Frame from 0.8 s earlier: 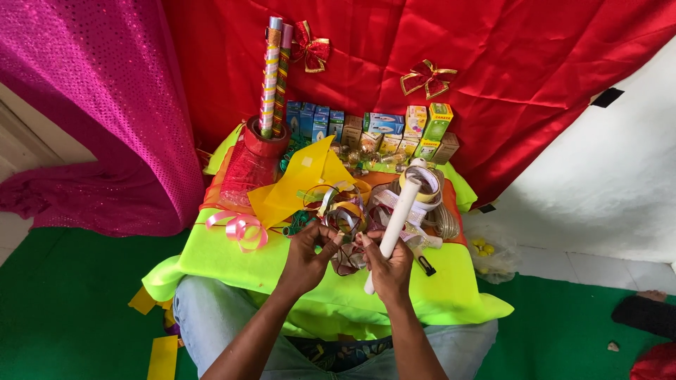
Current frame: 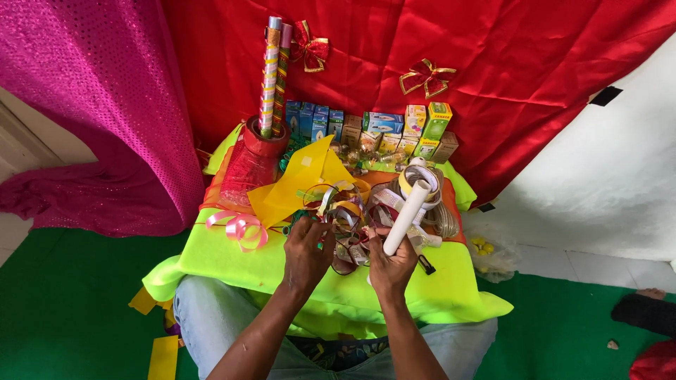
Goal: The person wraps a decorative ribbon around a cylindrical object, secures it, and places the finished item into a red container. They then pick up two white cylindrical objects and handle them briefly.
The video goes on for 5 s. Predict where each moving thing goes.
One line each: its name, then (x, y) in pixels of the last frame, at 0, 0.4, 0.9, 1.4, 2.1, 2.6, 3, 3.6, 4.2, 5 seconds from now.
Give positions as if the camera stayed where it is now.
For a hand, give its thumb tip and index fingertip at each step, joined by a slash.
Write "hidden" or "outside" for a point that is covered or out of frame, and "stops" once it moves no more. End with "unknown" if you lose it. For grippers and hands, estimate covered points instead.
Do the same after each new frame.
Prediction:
white paper tube: (400, 226) (400, 233) (371, 233) (378, 238) (393, 230) (390, 229) (392, 228) (394, 227) (389, 231) (397, 231)
left hand: (330, 227)/(330, 228) (334, 225)/(333, 228) (344, 231)/(341, 230) (344, 235)/(343, 235) (340, 238)/(340, 236) (372, 285)/(371, 276) (353, 267)/(352, 250) (346, 231)/(349, 236) (357, 235)/(374, 228) (353, 247)/(364, 234)
right hand: (370, 233)/(373, 233) (372, 237)/(372, 228) (348, 244)/(350, 237) (353, 249)/(357, 247) (368, 236)/(368, 235) (365, 231)/(369, 233) (367, 230)/(369, 230) (367, 231)/(369, 230) (361, 235)/(360, 232) (372, 232)/(372, 232)

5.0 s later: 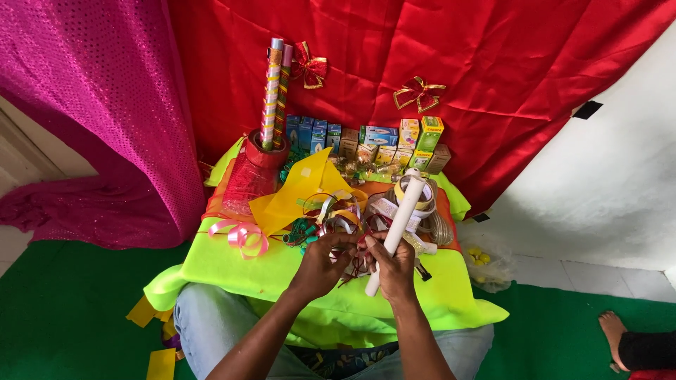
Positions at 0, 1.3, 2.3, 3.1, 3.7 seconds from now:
thin dark red ribbon: (357, 247) (361, 241) (357, 237) (352, 236) (355, 232)
left hand: (350, 253)/(361, 241) (354, 246)/(356, 239) (348, 244)/(349, 243) (341, 234)/(348, 237) (339, 230)/(345, 232)

